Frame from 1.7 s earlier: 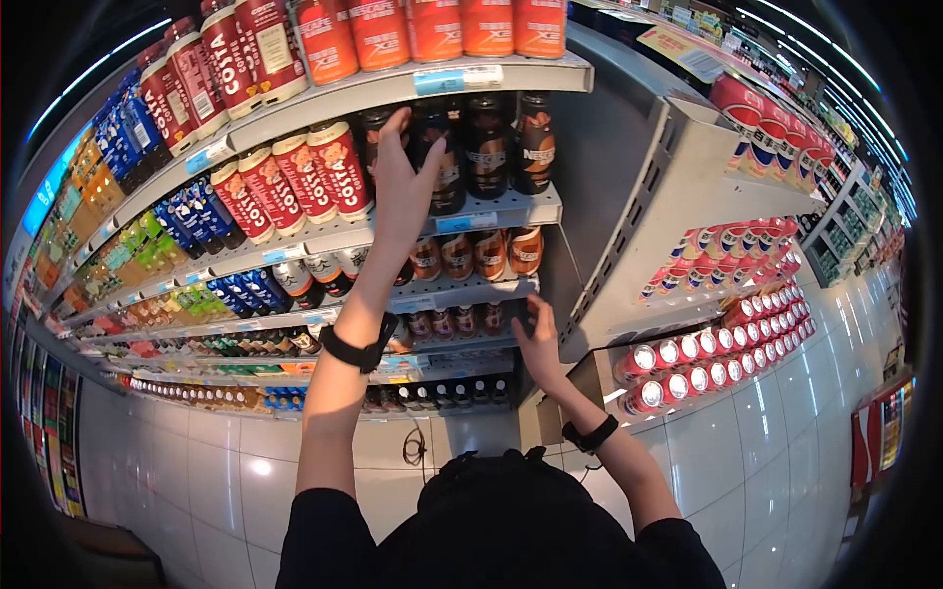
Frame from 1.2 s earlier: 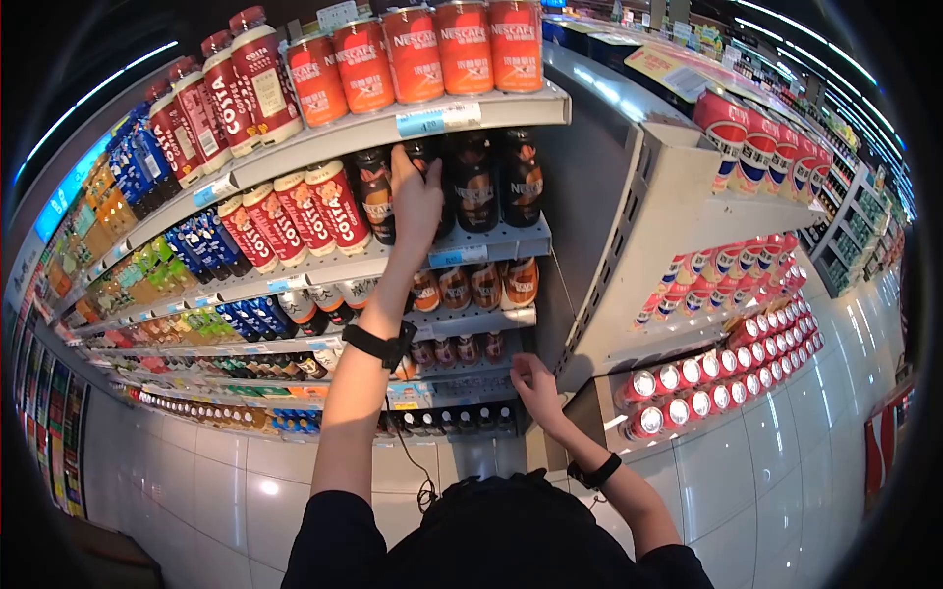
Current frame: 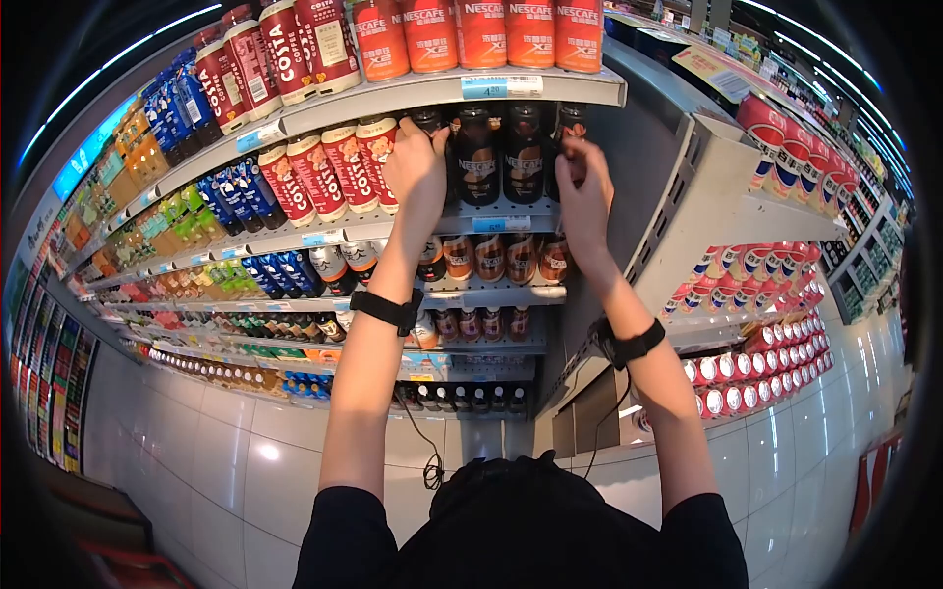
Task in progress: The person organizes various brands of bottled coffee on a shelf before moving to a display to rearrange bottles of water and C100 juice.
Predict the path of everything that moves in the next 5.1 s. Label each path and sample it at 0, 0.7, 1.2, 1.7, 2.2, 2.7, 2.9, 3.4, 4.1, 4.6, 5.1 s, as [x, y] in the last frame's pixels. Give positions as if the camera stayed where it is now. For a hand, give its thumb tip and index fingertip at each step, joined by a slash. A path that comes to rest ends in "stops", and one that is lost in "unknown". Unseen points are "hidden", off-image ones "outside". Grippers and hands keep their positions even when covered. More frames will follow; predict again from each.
left hand: [446, 129]/[411, 132] [369, 186]/[358, 182] [347, 124]/[321, 136] [353, 126]/[335, 144] [347, 128]/[326, 132] [400, 123]/[359, 130] [397, 123]/[361, 130] [386, 133]/[354, 124] [192, 119]/[191, 117] [198, 137]/[200, 131] [170, 108]/[175, 104]
right hand: [559, 159]/[568, 145] [558, 137]/[582, 122] [559, 163]/[583, 143] [541, 176]/[551, 152] [496, 190]/[498, 170] [489, 205]/[490, 189] [494, 211]/[495, 195] [492, 228]/[493, 214] [421, 138]/[418, 117] outside outside

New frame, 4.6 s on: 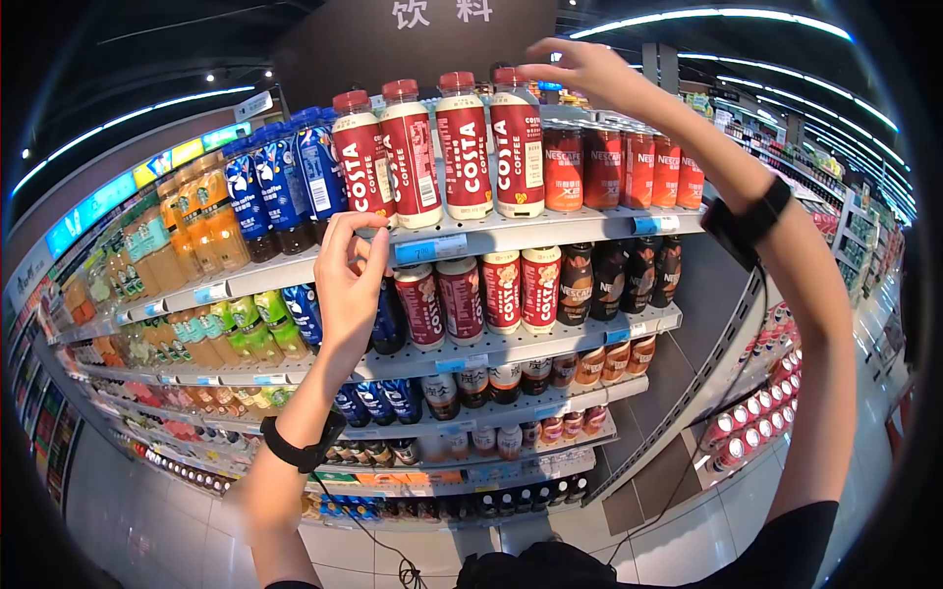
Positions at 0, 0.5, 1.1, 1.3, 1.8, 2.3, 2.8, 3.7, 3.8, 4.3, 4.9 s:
red and cream Costa coffee bottle: [517, 147] [516, 149] [463, 148] [456, 155] [502, 149] [505, 150] [509, 150] [510, 160] stops
left hand: [386, 233]/[383, 225] [344, 179]/[343, 176] [489, 80]/[472, 82] [490, 85]/[468, 82] [458, 94]/[444, 80] [479, 89]/[465, 82] [452, 85]/[436, 80] [425, 93]/[408, 90] [431, 89]/[415, 89] [356, 100]/[355, 94] [289, 73]/[292, 61]
right hand: [519, 76]/[533, 57] [500, 84]/[492, 75] [462, 85]/[469, 78] [462, 83]/[466, 78] [505, 78]/[502, 72] [505, 79]/[505, 74] [501, 79]/[503, 80] [460, 78]/[461, 81] [460, 77]/[461, 80] [458, 77]/[459, 77] [461, 75]/[458, 70]

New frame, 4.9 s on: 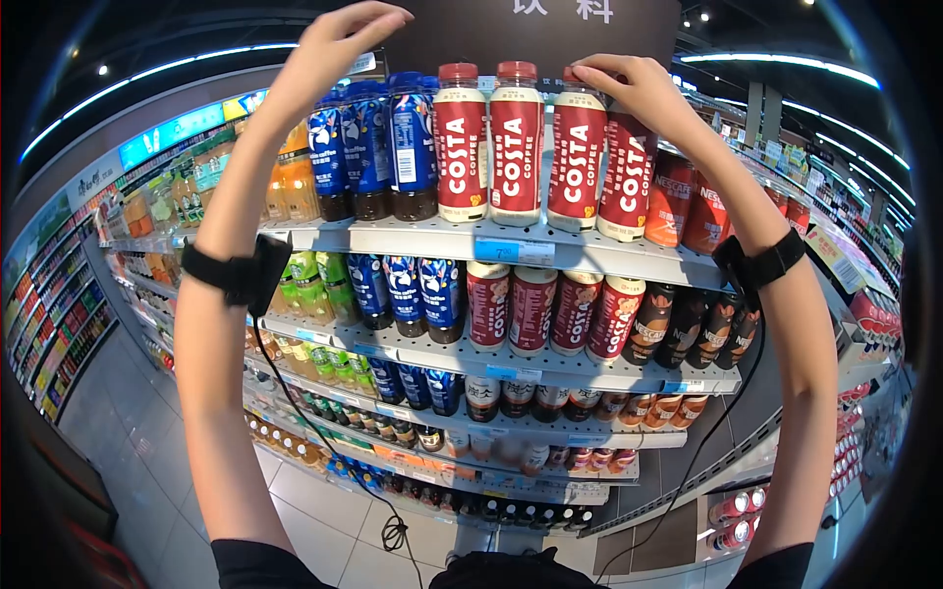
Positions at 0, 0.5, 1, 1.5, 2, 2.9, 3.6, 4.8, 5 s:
red and cream Costa coffee bottle: [578, 155] [528, 156] stops
right hand: [582, 71]/[579, 65] [430, 47]/[438, 35] [376, 83]/[393, 77] [380, 91]/[391, 75] [391, 90]/[409, 73] [388, 94]/[405, 78] [390, 94]/[407, 76] [344, 421]/[335, 406] [307, 381]/[302, 368]

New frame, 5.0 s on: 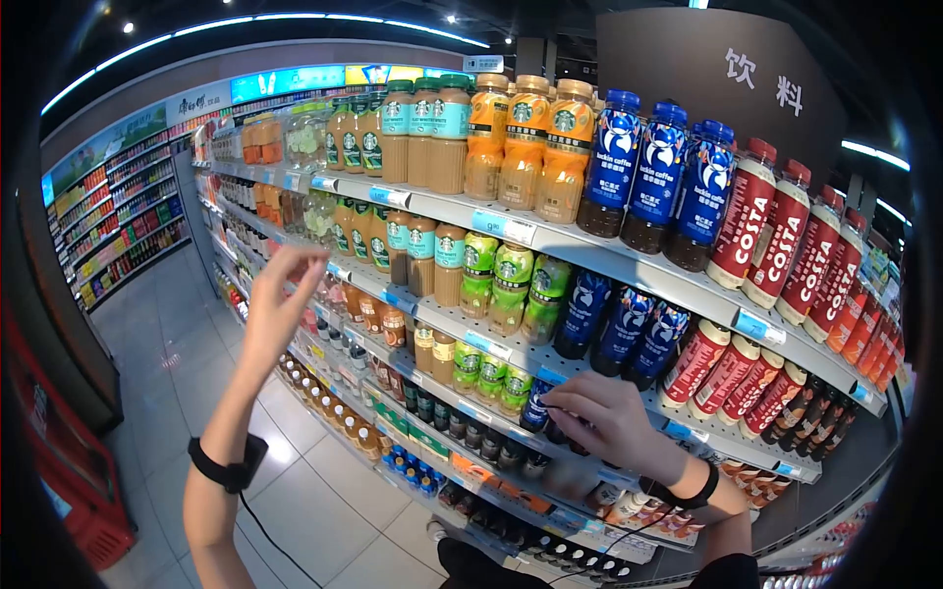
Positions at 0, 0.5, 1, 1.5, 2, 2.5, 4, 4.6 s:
left hand: [320, 266]/[325, 257] [485, 69]/[489, 51] [502, 89]/[506, 81] [507, 91]/[498, 82] [422, 74]/[428, 67] [433, 89]/[435, 82] [275, 155]/[284, 153] [289, 369]/[290, 369]
right hand: [555, 417]/[556, 402] [578, 105]/[583, 98] [515, 79]/[526, 83] [518, 78]/[530, 83] [507, 78]/[520, 73] [423, 91]/[457, 78] [342, 179]/[342, 168] [325, 397]/[329, 389]

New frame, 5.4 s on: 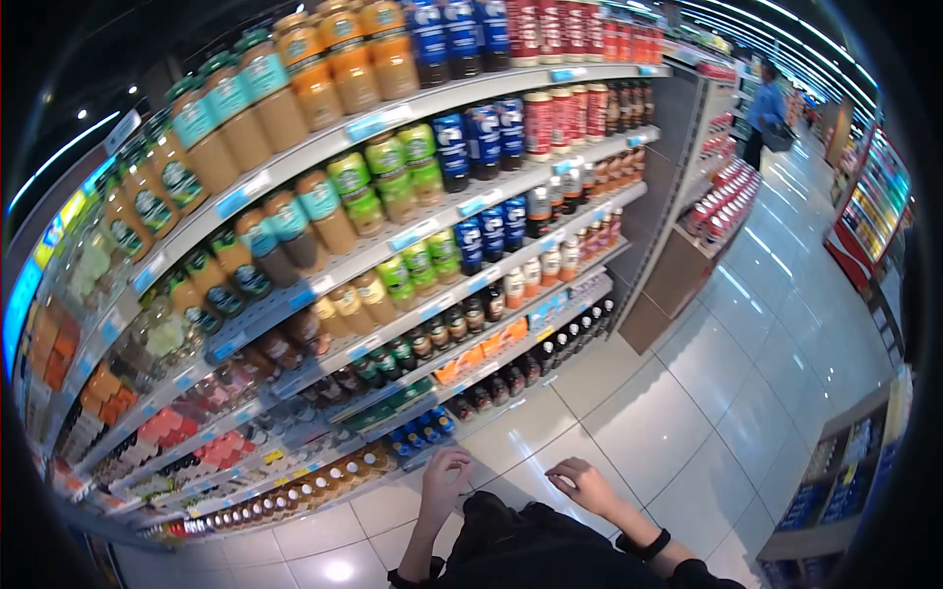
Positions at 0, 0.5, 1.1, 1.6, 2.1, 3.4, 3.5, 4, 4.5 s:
left hand: [472, 466]/[467, 463] [604, 471]/[603, 467] [663, 473]/[662, 472] [665, 460]/[665, 459] [663, 427]/[661, 427] [808, 369]/[808, 369] [814, 362]/[814, 362] [824, 311]/[823, 313] [847, 322]/[846, 323]
right hand: [551, 482]/[550, 477] [639, 512]/[637, 508] [664, 562]/[662, 561] [655, 569]/[654, 569] [666, 535]/[665, 536] [788, 459]/[784, 463] [794, 449]/[790, 453] [826, 387]/[824, 392] [840, 390]/[837, 394]

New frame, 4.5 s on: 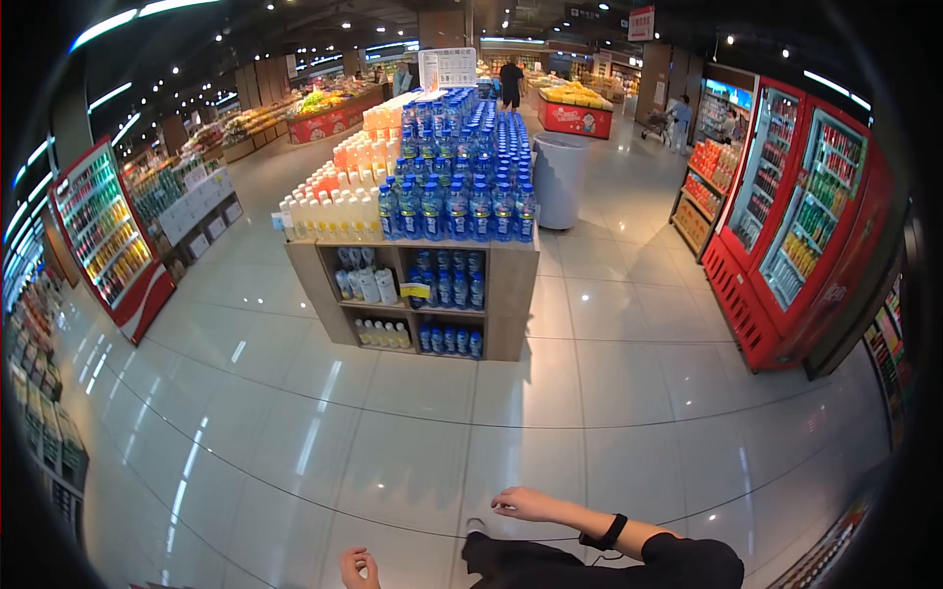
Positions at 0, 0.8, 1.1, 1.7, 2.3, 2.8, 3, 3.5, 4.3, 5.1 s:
blue-capped water bottle: [502, 214] [502, 214] [502, 214] [502, 214] [502, 214] [502, 205] [503, 206] [502, 200] [509, 179] [509, 179]
blue-capped water bottle: [525, 215] [525, 215] [525, 215] [525, 215] [525, 215] [523, 209] [524, 205] [524, 203] [527, 193] [530, 172]
left hand: [370, 557]/[366, 552] [451, 366]/[449, 364] [453, 299]/[451, 297] [515, 257]/[513, 256] [525, 225]/[520, 222] [511, 181]/[504, 174] [511, 184]/[504, 180] [511, 186]/[505, 180] [533, 186]/[528, 180] [521, 171]/[515, 161]
right hand: [495, 510]/[493, 507] [553, 409]/[555, 411] [544, 339]/[545, 342] [584, 306]/[585, 311] [560, 233]/[559, 235] [518, 184]/[518, 178] [518, 180]/[518, 176] [518, 183]/[521, 181] [518, 178]/[517, 175] [520, 174]/[517, 173]

